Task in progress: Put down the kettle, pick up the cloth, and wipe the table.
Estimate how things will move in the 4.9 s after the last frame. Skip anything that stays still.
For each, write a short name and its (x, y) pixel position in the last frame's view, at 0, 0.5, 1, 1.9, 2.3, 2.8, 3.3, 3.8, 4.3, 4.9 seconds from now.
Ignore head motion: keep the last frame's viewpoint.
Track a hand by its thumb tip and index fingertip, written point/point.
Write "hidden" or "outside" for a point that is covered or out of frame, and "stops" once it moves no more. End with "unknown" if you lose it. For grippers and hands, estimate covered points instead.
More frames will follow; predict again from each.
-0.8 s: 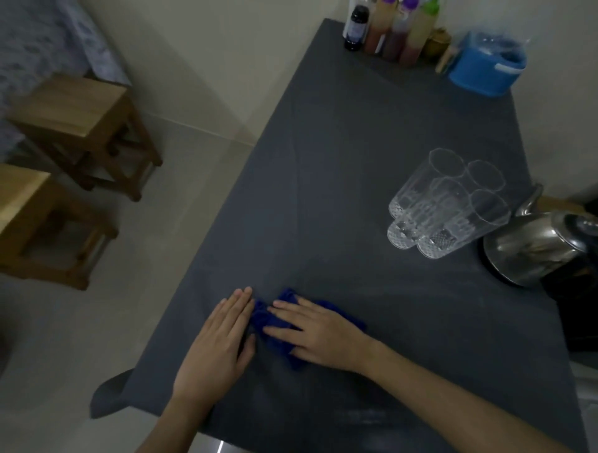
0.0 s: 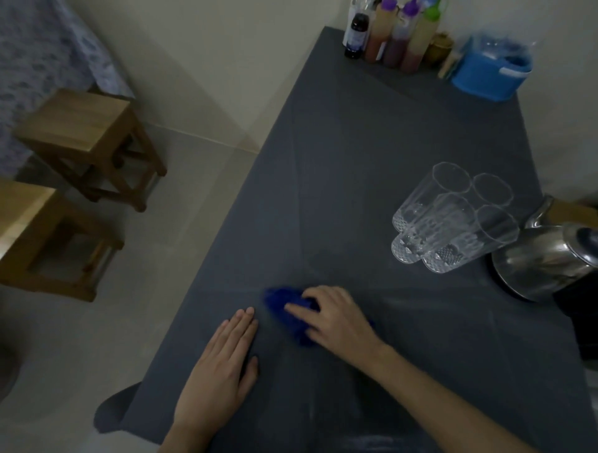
blue cleaning cloth: (301, 316) (297, 325) (410, 317) (467, 406) (509, 440) (312, 408) (392, 389) (281, 319) (309, 328) (464, 392)
left hand: (257, 356)/(256, 321) (256, 357)/(256, 320) (259, 354)/(256, 320) (262, 359)/(258, 321) (263, 359)/(258, 320) (259, 358)/(254, 319) (248, 349)/(242, 315) (236, 345)/(238, 313) (237, 346)/(240, 313) (241, 348)/(239, 313)
right hand: (309, 327)/(292, 303) (297, 335)/(286, 308) (409, 334)/(408, 303) (463, 426)/(453, 387) (486, 443)/(493, 408) (301, 424)/(288, 387) (390, 412)/(374, 371) (290, 335)/(278, 306) (314, 338)/(300, 314) (461, 423)/(466, 386)

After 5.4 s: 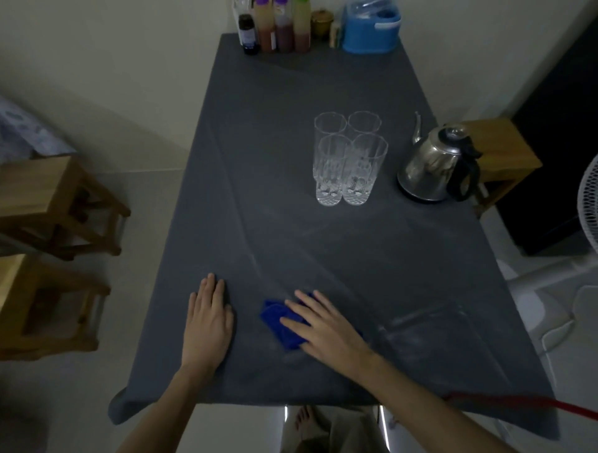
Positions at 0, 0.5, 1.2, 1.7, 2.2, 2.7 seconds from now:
blue cleaning cloth: (290, 322) (442, 271) (359, 244) (408, 266) (449, 291) (526, 337)
left hand: (228, 304)/(219, 280) (273, 292)/(267, 271) (275, 291)/(266, 267) (336, 285)/(330, 262) (336, 285)/(329, 262) (332, 268)/(322, 257)
right hand: (302, 343)/(285, 318) (443, 290)/(446, 268) (365, 274)/(360, 246) (405, 283)/(404, 262) (448, 322)/(451, 292) (440, 272)/(449, 247)

